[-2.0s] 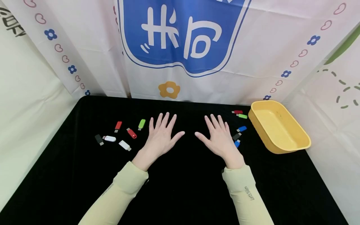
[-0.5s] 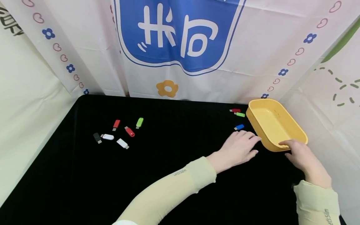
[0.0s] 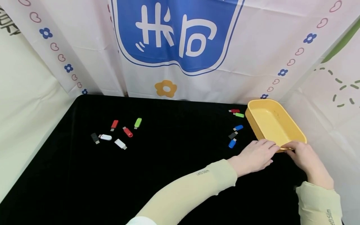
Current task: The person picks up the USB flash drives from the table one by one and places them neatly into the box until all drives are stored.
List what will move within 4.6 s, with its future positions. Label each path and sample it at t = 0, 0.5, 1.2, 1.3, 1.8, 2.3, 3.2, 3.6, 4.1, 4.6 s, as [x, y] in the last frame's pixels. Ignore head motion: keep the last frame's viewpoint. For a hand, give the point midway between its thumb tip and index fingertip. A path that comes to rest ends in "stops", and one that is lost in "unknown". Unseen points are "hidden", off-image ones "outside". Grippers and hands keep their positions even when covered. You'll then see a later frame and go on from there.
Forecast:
yellow plastic box: [276, 125] [275, 126] [278, 122] [278, 120] [258, 114] [226, 112] [187, 117] [183, 118] stops
left hand: [269, 154] [268, 149] [261, 144] [261, 142] [242, 136] [212, 133] [174, 139] [167, 141] [163, 142] [164, 141]
right hand: [278, 150] [273, 150] [274, 147] [273, 145] [254, 139] [224, 137] [183, 140] [179, 143] [181, 144] [181, 145]

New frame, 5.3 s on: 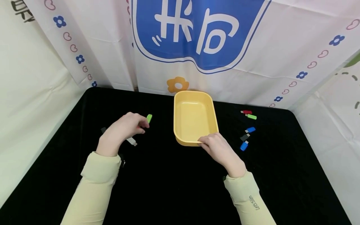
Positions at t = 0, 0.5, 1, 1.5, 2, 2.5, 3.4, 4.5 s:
white USB flash drive: [132, 141] [132, 141] [133, 141] [138, 138] [146, 129] [159, 116] [181, 106] [186, 108]
left hand: [142, 130] [127, 136] [126, 140] [132, 137] [143, 127] [157, 112] [179, 103] [183, 105]

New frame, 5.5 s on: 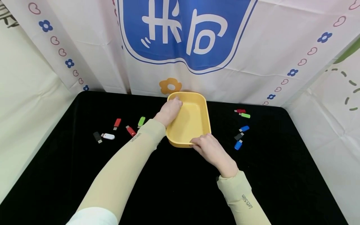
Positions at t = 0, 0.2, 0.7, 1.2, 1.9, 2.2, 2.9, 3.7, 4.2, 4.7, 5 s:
left hand: [173, 107] [172, 108] [172, 111] [172, 111] [173, 110] [172, 110] [177, 107] [157, 107] [144, 110] [142, 118] [141, 119]

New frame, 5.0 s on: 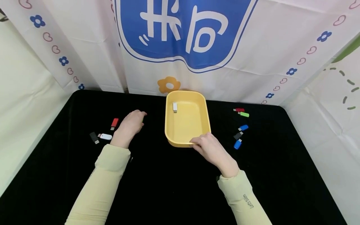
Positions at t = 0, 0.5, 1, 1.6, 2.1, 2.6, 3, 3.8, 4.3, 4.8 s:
green USB flash drive: [140, 121] [141, 122] [143, 120] [145, 113] [150, 109] [159, 110] [169, 110] [188, 114] stops
left hand: [140, 119] [140, 122] [142, 119] [143, 111] [147, 107] [157, 108] [166, 110] [184, 115] [183, 115] [182, 117]

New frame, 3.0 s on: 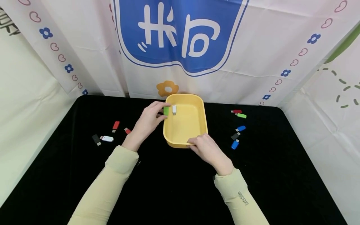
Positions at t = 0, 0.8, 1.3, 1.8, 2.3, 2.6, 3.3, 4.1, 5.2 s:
green USB flash drive: [166, 111] [184, 115] [185, 116] [183, 118] [182, 117] [181, 116] [180, 111] stops
left hand: [164, 112] [182, 116] [181, 117] [181, 119] [180, 113] [179, 110] [175, 114] [173, 115] [174, 107]

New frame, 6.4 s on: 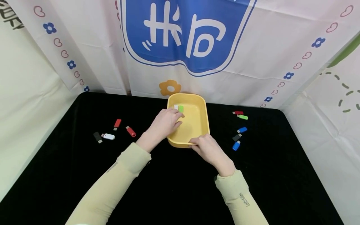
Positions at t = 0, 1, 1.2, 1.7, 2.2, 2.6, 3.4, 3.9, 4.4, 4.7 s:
red USB flash drive: [117, 124] hidden hidden hidden [120, 121] [120, 124] [121, 119] [132, 108] [139, 104] [147, 107]
left hand: [178, 120] [143, 108] [135, 108] [119, 116] [117, 120] [117, 122] [119, 117] [130, 107] [137, 104] [144, 107]

